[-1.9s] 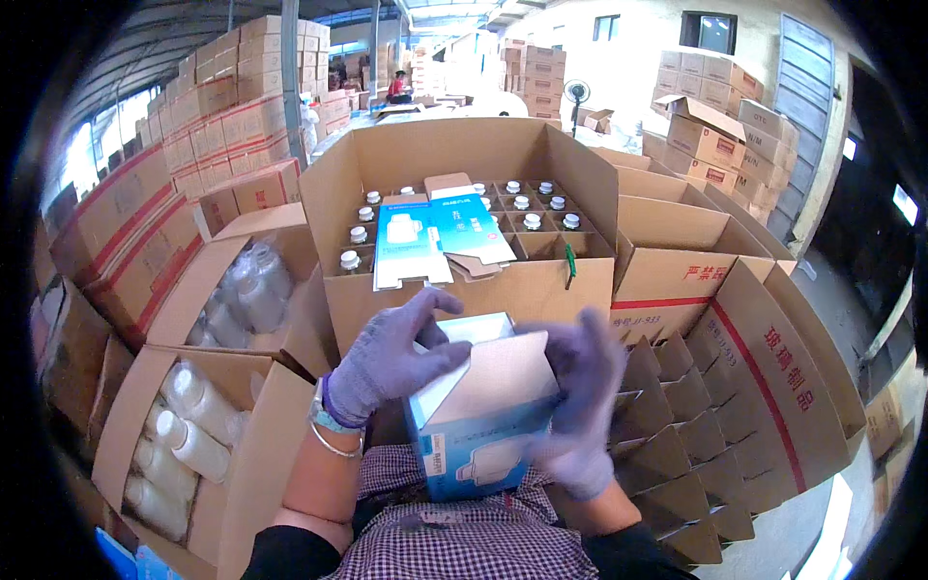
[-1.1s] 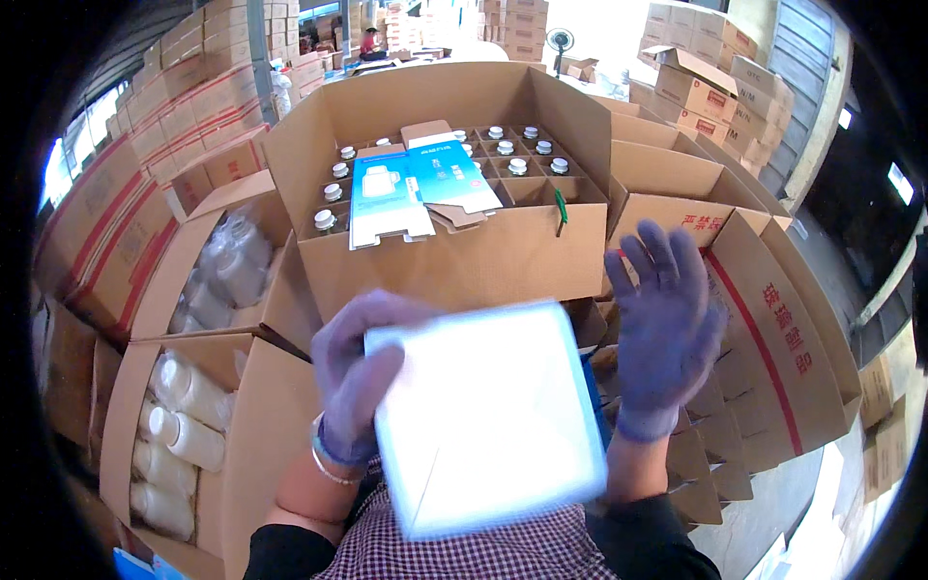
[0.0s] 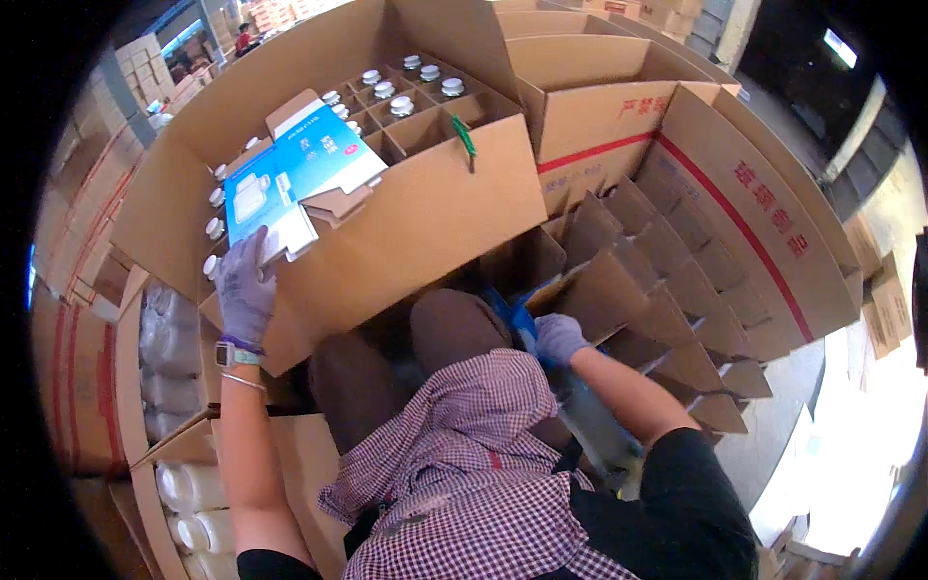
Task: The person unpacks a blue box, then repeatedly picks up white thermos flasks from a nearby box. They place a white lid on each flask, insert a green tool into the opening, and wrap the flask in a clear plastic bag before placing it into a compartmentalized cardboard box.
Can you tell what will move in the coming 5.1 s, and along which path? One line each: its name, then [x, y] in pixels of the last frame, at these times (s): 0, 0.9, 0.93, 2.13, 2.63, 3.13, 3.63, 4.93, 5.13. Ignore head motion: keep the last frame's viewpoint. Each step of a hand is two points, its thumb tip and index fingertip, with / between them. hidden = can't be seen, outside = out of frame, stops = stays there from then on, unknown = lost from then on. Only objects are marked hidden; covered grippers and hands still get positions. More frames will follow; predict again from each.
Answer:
blue product box: [297, 177] [285, 194] [285, 198] [404, 511] [368, 475] [374, 473] [592, 428] hidden hidden
blue product box: hidden hidden hidden [158, 367] [158, 367] [158, 367] [158, 367] [283, 468] outside
left hand: [273, 267]/[261, 226] [237, 286]/[237, 269] [235, 288]/[232, 271] unknown
right hand: [536, 341]/[539, 337] [441, 245]/[449, 212] [431, 246]/[440, 209] [577, 374]/[494, 232] [373, 554]/[259, 427] [437, 565]/[376, 476] [602, 324]/[560, 293] [593, 491]/[647, 299] unknown

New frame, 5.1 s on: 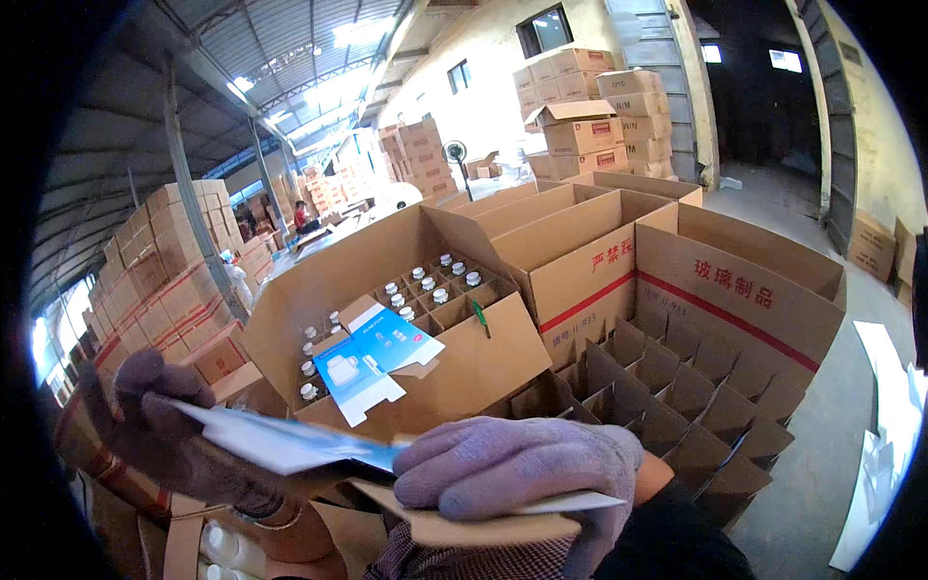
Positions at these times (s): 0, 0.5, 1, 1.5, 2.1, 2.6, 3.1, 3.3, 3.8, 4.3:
blue product box: [384, 464] [436, 474] [409, 476] [401, 480] [531, 451] [667, 480] [641, 508] hidden hidden hidden
blue product box: [371, 357] [371, 357] [371, 357] [371, 357] [371, 357] [372, 357] [284, 336] [333, 419] [423, 481] [422, 469]
left hand: [187, 416]/[129, 362] [289, 480]/[344, 469] [386, 415]/[376, 397] [335, 414]/[355, 412] [438, 465]/[411, 407] [335, 424]/[343, 393] [176, 385]/[172, 370] [133, 386]/[122, 359] [243, 437]/[276, 396] [363, 415]/[356, 403]
right hand: outside/[438, 513] [520, 358]/[482, 345] [404, 503]/[379, 413] [419, 512]/[405, 464] [558, 371]/[542, 354] [713, 491]/[721, 482] [610, 532]/[613, 532] [570, 477]/[580, 453] [546, 498]/[454, 443] [450, 474]/[457, 364]

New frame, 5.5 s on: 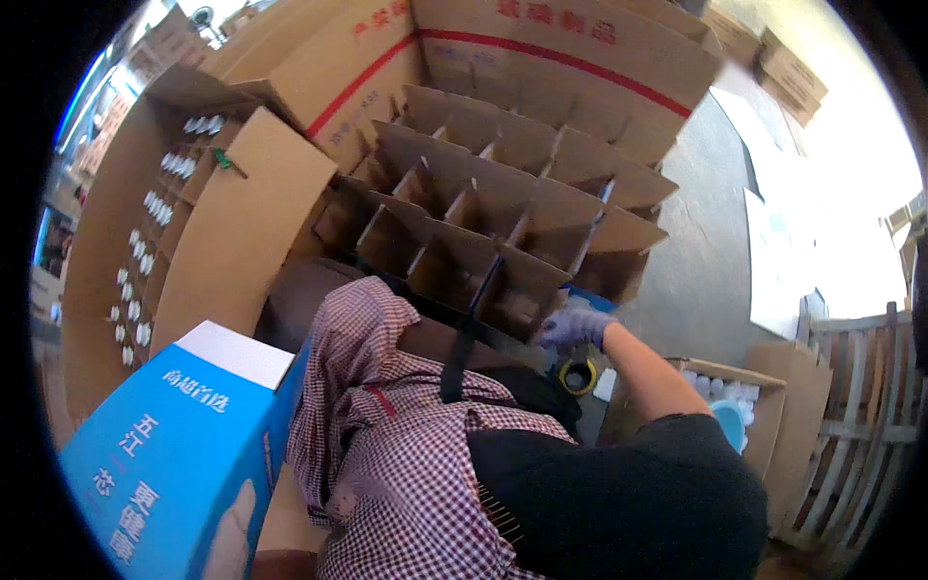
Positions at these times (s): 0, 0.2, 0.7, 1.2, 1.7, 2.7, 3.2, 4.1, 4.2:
blue product box: [181, 449] [197, 440] [175, 410] [165, 410] [161, 359] [677, 252] [585, 312] hidden hidden
black and yellow tape dispenser: [577, 376] [577, 376] [570, 370] [643, 318] [637, 319] [637, 319] [637, 319] hidden hidden
left hand: [176, 428]/[184, 392] [184, 382]/[197, 361] [162, 352]/[180, 346] [134, 348]/[154, 343] [82, 435]/[92, 420] [392, 355]/[415, 338] [224, 425]/[220, 414] [355, 471]/[366, 456] [345, 465]/[356, 450]
right hand: [537, 338]/[539, 338] [571, 360]/[565, 368] [532, 375]/[547, 371] [620, 312]/[626, 317] [473, 245]/[456, 223] [755, 297]/[758, 269] [563, 348]/[566, 343] [386, 339]/[390, 330] [384, 336]/[388, 328]

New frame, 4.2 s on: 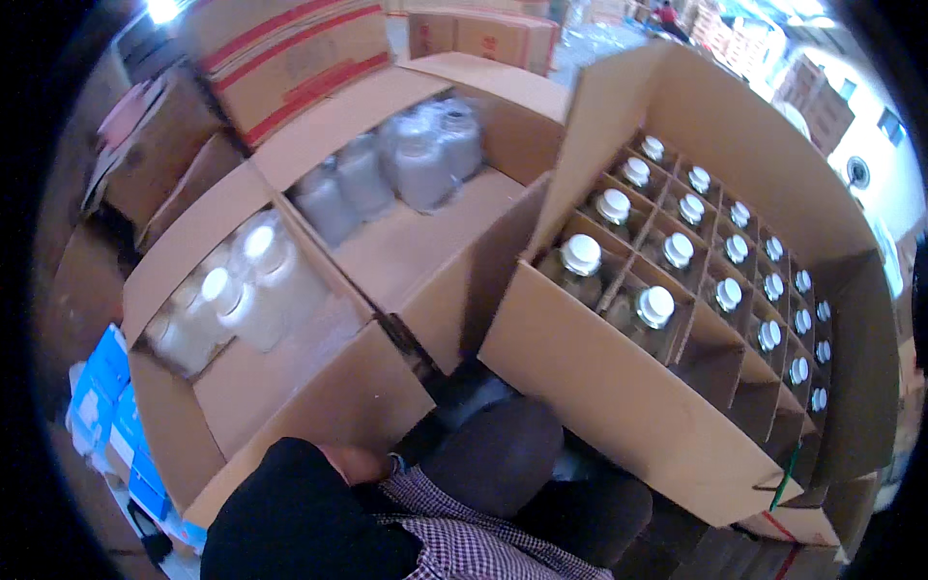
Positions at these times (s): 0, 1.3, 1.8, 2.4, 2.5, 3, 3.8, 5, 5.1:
cardboard box of white flasks: [261, 341] [270, 337] [271, 364] [261, 377] [259, 378] [249, 395] [268, 362] stops
white thermos flask with handle: [246, 309] [246, 309] [246, 309] [246, 309] [246, 309] [311, 372] [450, 278] [644, 472] [708, 499]
white cup lid: [220, 289] [220, 289] [220, 289] [220, 289] [220, 289] [312, 322] [772, 408] [763, 327] [763, 327]
round white flask base with black center: hidden hidden hidden hidden hidden hidden hidden [599, 397] [666, 368]
left hand: [429, 434]/[443, 446] [174, 397]/[174, 387] [174, 446]/[168, 428] [182, 357]/[171, 337] [253, 361]/[239, 353] [289, 380]/[272, 345] [404, 313]/[388, 254] [578, 409]/[589, 402] [667, 376]/[662, 361]
right hand: [553, 496]/[558, 493] [367, 413]/[355, 382] [391, 465]/[382, 445] [378, 421]/[370, 390] [374, 422]/[363, 389] [365, 418]/[360, 381] [732, 418]/[806, 396] [648, 548]/[702, 521] [666, 562]/[722, 566]

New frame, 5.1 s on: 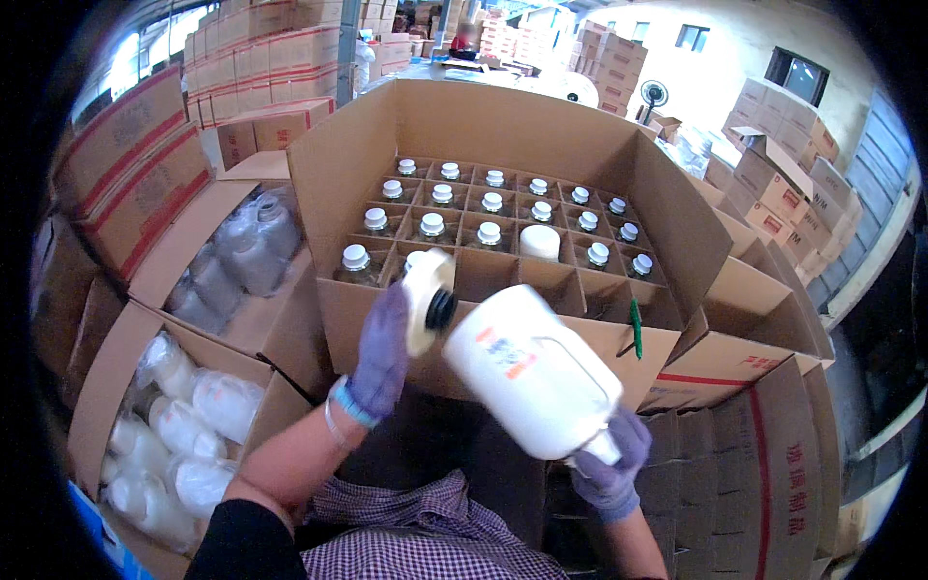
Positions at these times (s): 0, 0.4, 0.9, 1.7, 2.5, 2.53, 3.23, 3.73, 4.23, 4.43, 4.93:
white thermos flask with handle: [534, 374] [620, 387] [608, 386] [453, 478] [420, 509] [416, 516] [369, 388] [363, 367] [412, 435] [439, 434] [441, 432]
white cup lid: [539, 242] [539, 242] [539, 242] [539, 242] [539, 242] [539, 242] [540, 235] [440, 366] hidden hidden hidden
round white flask base with black center: [429, 302] [490, 276] [479, 295] [479, 295] [479, 295] [479, 295] [479, 295] [479, 295] [479, 295] [474, 287] [486, 240]
silver glass liner with white stopper: [415, 264] [413, 258] [412, 251] [384, 499] [393, 498] [388, 509] [396, 382] [401, 405] [407, 435] [447, 422] [457, 414]
left hand: [418, 301]/[424, 298] [479, 279]/[462, 255] [419, 239]/[410, 198] [373, 519]/[366, 477] [398, 489]/[404, 437] [400, 495]/[407, 441] [311, 413]/[326, 391] [304, 400]/[310, 366] [412, 516]/[381, 474] [458, 461]/[448, 432] [468, 436]/[458, 415]
right hand: [559, 450]/[602, 418] [622, 450]/[676, 423] [645, 450]/[693, 422] [522, 435]/[527, 407] [416, 559]/[431, 470] [412, 569]/[418, 480] [527, 234]/[539, 215] [442, 404]/[434, 347] [444, 388]/[444, 367] [470, 276]/[469, 265] [498, 252]/[504, 237]

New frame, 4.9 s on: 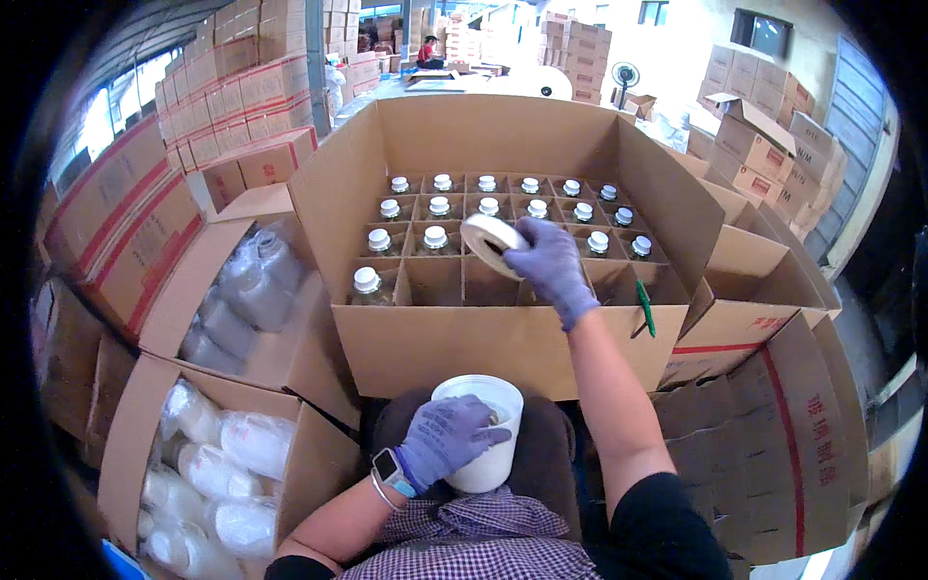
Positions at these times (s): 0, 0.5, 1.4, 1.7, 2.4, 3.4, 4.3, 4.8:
white thermos flask with handle: [478, 435] [486, 456] [486, 456] [486, 456] [473, 444] [457, 462] [485, 514] [495, 492]
white cup lid: hidden hidden hidden hidden [474, 504] [462, 524] hidden hidden
round white flask base with black center: [494, 245] [466, 376] [478, 377] [483, 381] [479, 380] [461, 403] [512, 456] [532, 455]
silver glass liner with white stopper: [490, 416] hidden hidden [494, 436] hidden hidden hidden hidden
left hand: [504, 435]/[491, 417] [419, 369]/[468, 341] [500, 441]/[490, 371] [474, 437]/[468, 385] [453, 388]/[466, 389] [421, 402]/[421, 391] [457, 514]/[469, 460] [481, 509]/[476, 460]
right hand: [508, 255]/[512, 239] [477, 416]/[470, 352] [470, 381]/[470, 345] [494, 362]/[494, 334] [506, 390]/[495, 387] [524, 399]/[497, 385] [500, 531]/[446, 462] [505, 494]/[470, 446]

